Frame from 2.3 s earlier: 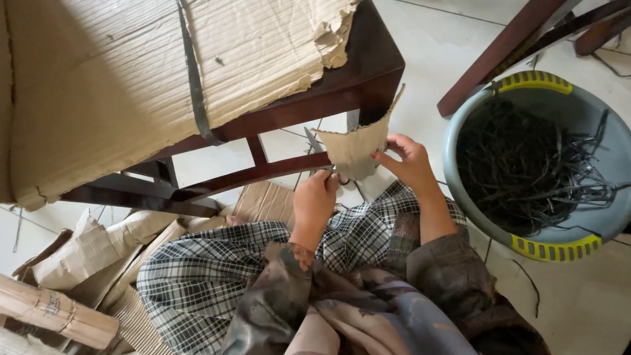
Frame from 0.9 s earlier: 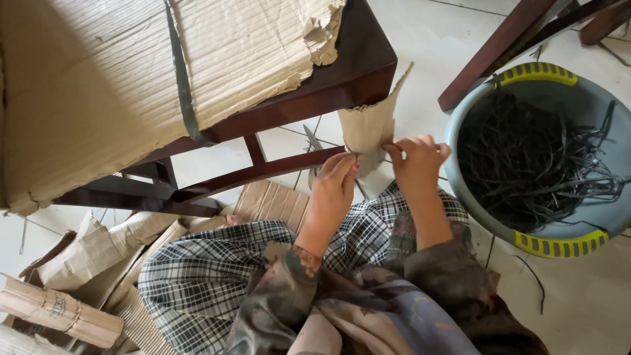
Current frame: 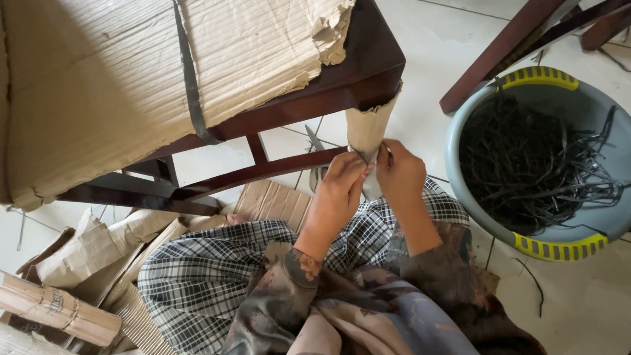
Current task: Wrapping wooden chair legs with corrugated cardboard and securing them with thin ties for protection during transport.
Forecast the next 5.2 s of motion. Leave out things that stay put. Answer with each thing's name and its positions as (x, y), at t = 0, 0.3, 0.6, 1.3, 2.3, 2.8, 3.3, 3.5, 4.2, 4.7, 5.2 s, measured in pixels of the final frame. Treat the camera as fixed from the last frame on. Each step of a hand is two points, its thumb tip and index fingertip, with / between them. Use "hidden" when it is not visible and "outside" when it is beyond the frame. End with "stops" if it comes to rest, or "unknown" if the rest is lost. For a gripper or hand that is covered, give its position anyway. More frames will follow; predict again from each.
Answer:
thin black tie: (363, 158) (362, 162) (361, 162) (376, 156) (366, 158) (362, 162) (359, 161) (359, 162) (353, 161) (355, 153) (361, 158)
left hand: (365, 172)/(368, 166) (364, 180)/(364, 181) (361, 184)/(368, 181) (370, 160)/(374, 155) (364, 158)/(361, 154) (358, 172)/(349, 161) (350, 168)/(350, 163) (356, 166)/(339, 156) (336, 158)/(332, 163) (339, 156)/(330, 145) (360, 160)/(358, 159)
right hand: (384, 148)/(382, 145) (371, 171)/(371, 156) (372, 170)/(362, 163) (379, 179)/(376, 179) (375, 163)/(366, 161) (368, 164)/(361, 163) (369, 166)/(363, 163) (367, 166)/(362, 162) (365, 174)/(364, 177) (366, 155)/(367, 162) (365, 159)/(366, 162)

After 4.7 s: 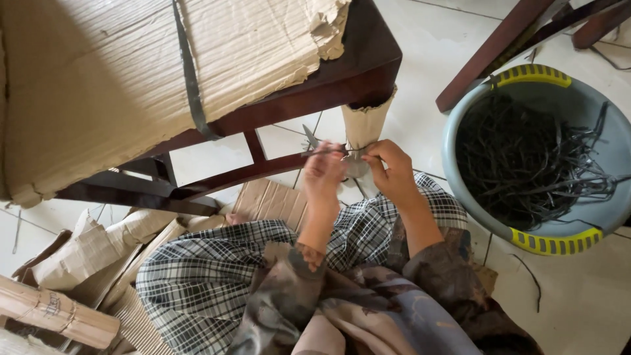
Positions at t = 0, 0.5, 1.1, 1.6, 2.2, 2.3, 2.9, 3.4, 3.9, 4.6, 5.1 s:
thin black tie: (353, 150) (359, 153) (362, 155) (366, 147) (365, 148) (365, 150) stops
left hand: (337, 153)/(328, 142) (358, 157)/(356, 155) (355, 154)/(362, 155) (357, 156)/(359, 157) (359, 154)/(358, 153) (357, 155)/(357, 152) (353, 154)/(357, 151) (351, 153)/(356, 149) (353, 155)/(361, 158) stops
right hand: (363, 152)/(365, 158) (363, 156)/(364, 159) (361, 159)/(358, 165) (371, 149)/(373, 149) (364, 158)/(366, 150) (369, 154)/(368, 152) (362, 154)/(362, 149) (359, 159)/(359, 154) (370, 150)/(372, 145) (364, 163)/(362, 163) (370, 153)/(367, 151)

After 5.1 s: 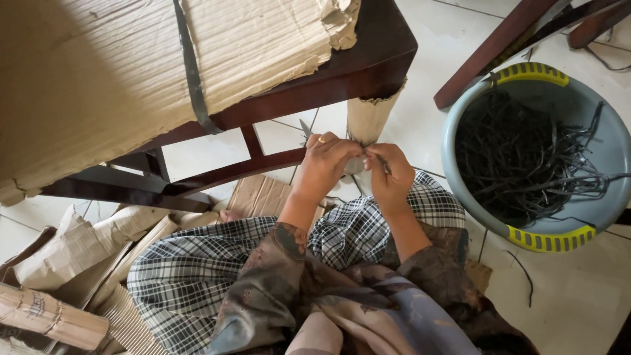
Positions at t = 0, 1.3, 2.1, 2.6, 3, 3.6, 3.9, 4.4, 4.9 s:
thin black tie: hidden hidden hidden hidden hidden (354, 193) (415, 147) (474, 118) (441, 100)
left hand: (355, 150)/(360, 150) (352, 156)/(334, 134) (342, 142)/(329, 139) (310, 219)/(313, 213) (310, 212)/(311, 207) (349, 197)/(350, 191) (366, 162)/(366, 165) (342, 154)/(342, 151) (327, 143)/(320, 121)
right hand: (372, 149)/(370, 147) (365, 152)/(361, 152) (376, 157)/(376, 155) (318, 196)/(324, 196) (316, 192)/(319, 192) (363, 194)/(360, 196) (447, 145)/(443, 135) (512, 128)/(508, 128) (468, 106)/(461, 100)

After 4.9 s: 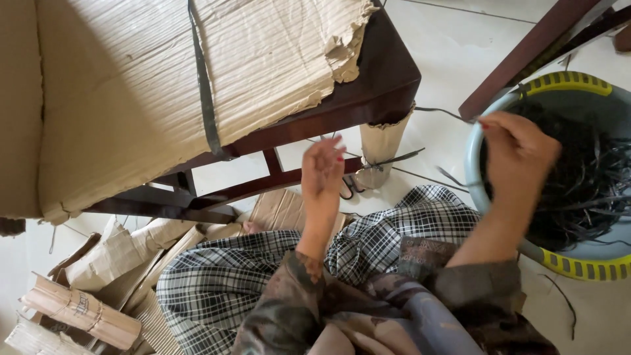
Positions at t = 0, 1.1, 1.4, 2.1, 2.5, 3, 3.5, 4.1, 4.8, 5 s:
thin black tie: (458, 117) (412, 127) (405, 155) (374, 155) (381, 149) (371, 150) (375, 144) (366, 147) (379, 141) (379, 139)
left hand: (339, 162)/(333, 141) (342, 173)/(344, 177) (387, 166)/(397, 162) (388, 151)/(391, 139) (381, 140)/(381, 123) (376, 166)/(367, 120) (378, 156)/(386, 153) (332, 145)/(342, 153) (336, 129)/(332, 117) (351, 128)/(352, 126)
right hand: (488, 124)/(481, 117) (418, 141)/(409, 142) (404, 170)/(395, 170) (388, 160)/(388, 156) (390, 147)/(381, 150) (395, 153)/(380, 154) (395, 152)/(383, 159) (392, 153)/(398, 158) (398, 143)/(401, 159) (393, 143)/(396, 158)

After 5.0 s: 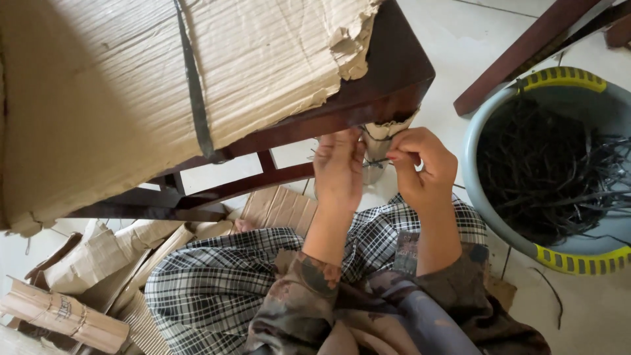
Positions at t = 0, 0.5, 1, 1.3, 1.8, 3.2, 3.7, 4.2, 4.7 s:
thin black tie: (376, 138) (371, 138) (380, 162) (377, 144) (372, 144) (370, 144) (370, 141) (368, 138) (367, 144)
left hand: (346, 126)/(347, 124) (354, 133)/(359, 135) (370, 144)/(382, 148) (370, 148)/(376, 142) (363, 148)/(365, 144) (360, 147)/(345, 145) (350, 134)/(348, 143) (337, 140)/(329, 139) (317, 224)/(317, 216)
right hand: (390, 143)/(393, 159) (401, 150)/(404, 165) (385, 170)/(389, 170) (386, 146)/(386, 142) (380, 141)/(382, 143) (373, 149)/(372, 147) (391, 156)/(387, 162) (394, 168)/(396, 161) (324, 217)/(329, 215)

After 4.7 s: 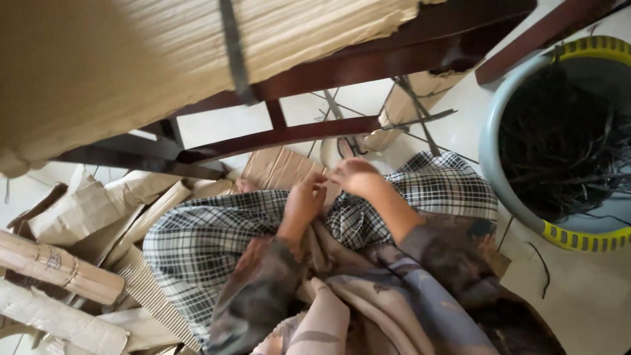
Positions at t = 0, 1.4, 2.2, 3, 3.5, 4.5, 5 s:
small corrugated cardboard sheet: (409, 106) (409, 106) (409, 106) (394, 107) (357, 121) (364, 119) (364, 119)
thin black tie: hidden (444, 155) (435, 115) (415, 130) (383, 149) (416, 118) (405, 123)
dark wooden chair with cardboard-covered seat: (237, 61) (237, 61) (237, 61) (208, 62) (142, 75) (158, 68) (158, 68)
left hand: (323, 188)/(323, 179) (362, 197)/(367, 179) (373, 178)/(371, 162) (356, 176)/(348, 153) (348, 177)/(330, 149) (352, 186)/(339, 152) (343, 180)/(336, 151)
right hand: (331, 181)/(336, 179) (452, 161)/(453, 149) (386, 141)/(399, 120) (372, 137)/(384, 133) (348, 153)/(358, 143) (408, 121)/(419, 111) (400, 123)/(400, 118)

